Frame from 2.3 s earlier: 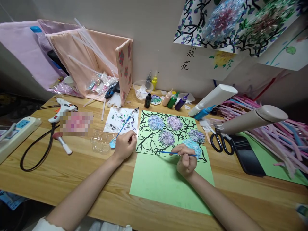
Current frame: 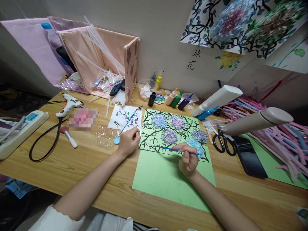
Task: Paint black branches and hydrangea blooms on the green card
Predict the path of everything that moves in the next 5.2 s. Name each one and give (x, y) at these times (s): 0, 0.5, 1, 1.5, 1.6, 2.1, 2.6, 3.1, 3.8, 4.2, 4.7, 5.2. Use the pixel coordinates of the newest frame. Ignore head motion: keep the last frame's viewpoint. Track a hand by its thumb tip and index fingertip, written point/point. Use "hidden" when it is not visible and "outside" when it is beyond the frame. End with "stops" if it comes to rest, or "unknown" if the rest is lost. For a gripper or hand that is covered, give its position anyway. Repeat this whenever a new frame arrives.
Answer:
blue paintbrush: (178, 151) (174, 149) (184, 145) (166, 86) (164, 85) (163, 87) (175, 136) (170, 142) (165, 144) (168, 146) (165, 147) (165, 146)
right hand: (185, 152)/(180, 152) (179, 151)/(174, 151) (195, 148)/(188, 146) (170, 83)/(166, 86) (168, 84)/(164, 87) (168, 87)/(164, 88) (181, 134)/(174, 137) (177, 141)/(170, 143) (171, 144)/(165, 146) (174, 147)/(168, 149) (171, 147)/(165, 149) (170, 146)/(165, 148)

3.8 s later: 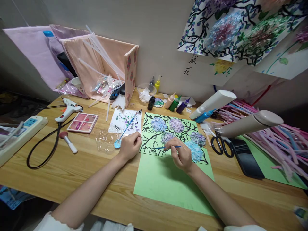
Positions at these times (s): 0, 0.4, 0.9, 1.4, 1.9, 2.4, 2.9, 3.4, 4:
blue paintbrush: (166, 148) (169, 150) (166, 150) (166, 150) (169, 150) (170, 151) (169, 158) stops
right hand: (172, 147)/(166, 149) (175, 150)/(169, 153) (172, 151)/(166, 152) (171, 150)/(166, 152) (173, 150)/(169, 153) (174, 152)/(170, 154) (172, 159)/(166, 160) (172, 155)/(167, 157) (171, 158)/(166, 160)

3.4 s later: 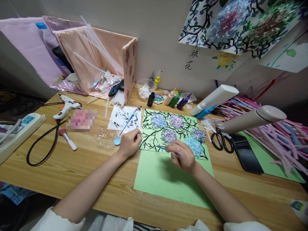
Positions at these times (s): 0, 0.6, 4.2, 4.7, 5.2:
blue paintbrush: (168, 151) (169, 153) hidden hidden outside
left hand: (139, 134)/(140, 139) (139, 134)/(139, 139) (157, 100)/(150, 95) (141, 107)/(136, 100) (142, 106)/(138, 106)

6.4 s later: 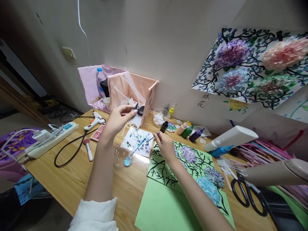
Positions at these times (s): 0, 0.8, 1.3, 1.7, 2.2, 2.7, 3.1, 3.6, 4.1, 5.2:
blue paintbrush: (144, 149) (139, 154) stops
black paint bottle: (164, 127) (164, 127) (164, 126) (160, 126) (160, 126) (160, 126) (157, 135) (160, 135) (156, 132) (154, 125)
black nozzle cap: (136, 107) (149, 111) (155, 116) (159, 120) (159, 118) (158, 117) (162, 122) (161, 123) (158, 121) (156, 120)
left hand: (138, 111)/(137, 108) (154, 115)/(150, 112) (159, 119)/(155, 118) (162, 120)/(158, 118) (161, 122)/(160, 118) (162, 118)/(156, 117) (162, 125)/(167, 120) (164, 127)/(163, 124) (158, 127)/(159, 123) (134, 105)/(136, 106)
right hand: (154, 135)/(154, 139) (166, 135)/(166, 132) (161, 126)/(163, 125) (157, 129)/(159, 126) (157, 128)/(158, 127) (158, 125)/(161, 125) (155, 133)/(155, 129) (156, 134)/(158, 130) (153, 132)/(155, 128) (151, 125)/(154, 123)

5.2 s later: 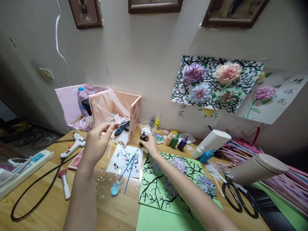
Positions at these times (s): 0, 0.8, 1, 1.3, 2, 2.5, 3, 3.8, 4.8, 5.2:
purple paint bottle: (182, 144) (186, 147) (181, 167) (117, 197) (113, 181) (113, 183) (116, 182) stops
left hand: (116, 126)/(119, 126) (122, 159)/(124, 158) (128, 177)/(134, 189) (118, 166)/(125, 176) (122, 174)/(118, 164) (122, 175)/(121, 162) (125, 177)/(121, 165) (125, 176)/(121, 165) (125, 174)/(122, 168) (125, 174)/(122, 168)
right hand: (139, 141)/(142, 137) (185, 141)/(187, 140) (176, 162)/(177, 155) (127, 187)/(120, 182) (116, 179)/(116, 165) (115, 180)/(114, 167) (120, 177)/(116, 170) (118, 177)/(117, 169) (119, 177)/(119, 171) (119, 177)/(119, 171)

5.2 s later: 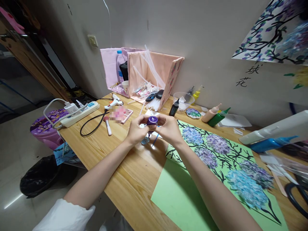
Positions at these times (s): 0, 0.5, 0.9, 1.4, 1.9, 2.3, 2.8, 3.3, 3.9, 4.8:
purple paint bottle: (152, 123) (152, 123) (153, 123) (152, 123) (168, 111) (180, 95) (195, 88) (191, 87) (194, 95) (200, 115)
left hand: (155, 127)/(153, 121) (155, 127)/(153, 121) (156, 128)/(153, 122) (157, 127)/(153, 121) (129, 107)/(135, 107) (189, 105)/(186, 94) (211, 85)/(200, 87) (206, 87)/(195, 93) (205, 98)/(198, 97) (218, 112)/(205, 116)
right hand: (150, 127)/(150, 123) (151, 127)/(150, 123) (151, 127)/(151, 124) (151, 128)/(151, 124) (161, 113)/(167, 109) (190, 92)/(188, 94) (189, 101)/(193, 97) (185, 101)/(189, 103) (204, 100)/(203, 94) (210, 97)/(207, 100)

